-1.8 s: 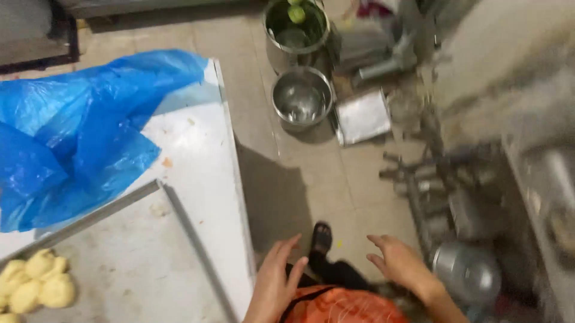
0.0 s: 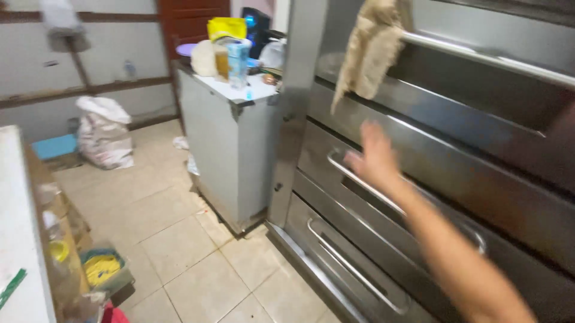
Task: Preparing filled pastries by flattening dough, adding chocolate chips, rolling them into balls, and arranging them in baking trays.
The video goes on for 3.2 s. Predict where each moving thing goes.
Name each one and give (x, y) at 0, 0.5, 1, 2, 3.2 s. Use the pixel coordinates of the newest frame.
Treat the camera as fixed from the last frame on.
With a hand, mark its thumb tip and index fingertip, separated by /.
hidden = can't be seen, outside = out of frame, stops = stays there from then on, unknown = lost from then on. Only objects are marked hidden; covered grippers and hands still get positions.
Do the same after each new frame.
beige cloth rag: (370, 49) (302, 129) (231, 213) (198, 266) (236, 175)

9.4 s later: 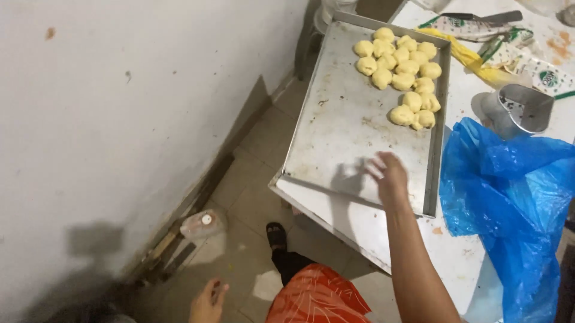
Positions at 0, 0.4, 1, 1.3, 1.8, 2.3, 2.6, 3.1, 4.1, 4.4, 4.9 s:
yellow dough ball: (402, 115) (402, 115) (287, 68) (266, 22) outside outside outside outside outside outside outside
left hand: (227, 281)/(221, 281) (218, 215)/(213, 212) (255, 60)/(267, 69) (259, 9)/(262, 25) outside outside outside outside outside outside outside
right hand: (384, 152)/(381, 152) (402, 118)/(415, 131) (282, 62)/(289, 74) (271, 8)/(294, 15) outside outside outside outside outside outside outside

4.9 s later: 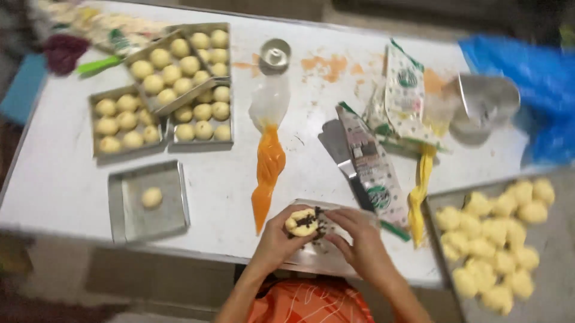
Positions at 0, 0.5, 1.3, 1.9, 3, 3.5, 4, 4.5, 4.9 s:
yellow dough ball: (303, 223) (316, 231) (317, 250) outside outside (169, 233) (180, 221) (121, 219) (137, 207)
left hand: (318, 234)/(314, 212) (316, 243)/(319, 231) (320, 250)/(327, 239) (275, 318)/(285, 291) outside/(249, 308) (191, 213)/(184, 204) (180, 204)/(180, 195) (129, 200)/(132, 185) (141, 200)/(144, 184)
right hand: (326, 236)/(325, 213) (342, 241)/(346, 225) (323, 252)/(323, 249) (278, 311)/(280, 303) outside (302, 316)/(301, 302) (315, 322)/(312, 309) (319, 313)/(317, 301) (315, 320)/(312, 307)

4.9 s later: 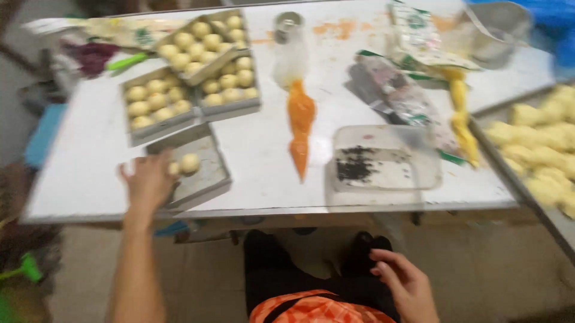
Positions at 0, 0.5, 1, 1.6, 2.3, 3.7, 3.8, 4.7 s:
yellow dough ball: (173, 168) hidden hidden (162, 171) stops
yellow dough ball: outside outside outside (355, 229) (334, 239) (325, 236) (316, 228) (348, 163)
right hand: (381, 265)/(374, 254) outside outside (373, 242)/(370, 235) (345, 254)/(350, 231) (323, 279)/(332, 236) (330, 267)/(334, 231) (360, 157)/(358, 143)

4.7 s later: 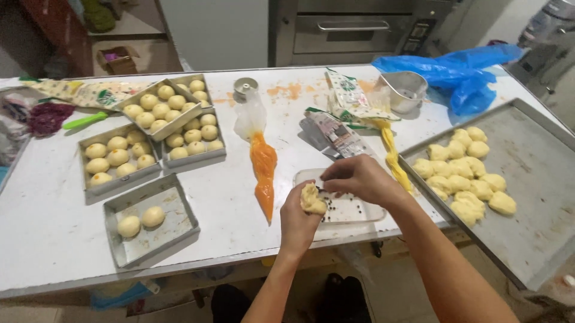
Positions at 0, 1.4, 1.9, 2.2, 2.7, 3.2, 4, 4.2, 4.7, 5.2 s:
yellow dough ball: (312, 199) (309, 216) (314, 226) (320, 237) (316, 237) (323, 256) (302, 262) (282, 257) (286, 267) (282, 282)
left hand: (324, 210)/(313, 182) (327, 225)/(324, 195) (332, 231)/(328, 206) (329, 246)/(332, 212) (307, 246)/(315, 214) (310, 274)/(308, 222) (292, 277)/(299, 240) (294, 270)/(285, 246) (297, 278)/(293, 249) (293, 291)/(290, 269)
right hand: (321, 192)/(318, 181) (325, 209)/(321, 211) (342, 212)/(342, 205) (334, 228)/(334, 227) (324, 246)/(320, 231) (337, 255)/(333, 254) (318, 260)/(312, 254) (300, 274)/(297, 256) (302, 286)/(291, 272) (301, 301)/(296, 265)

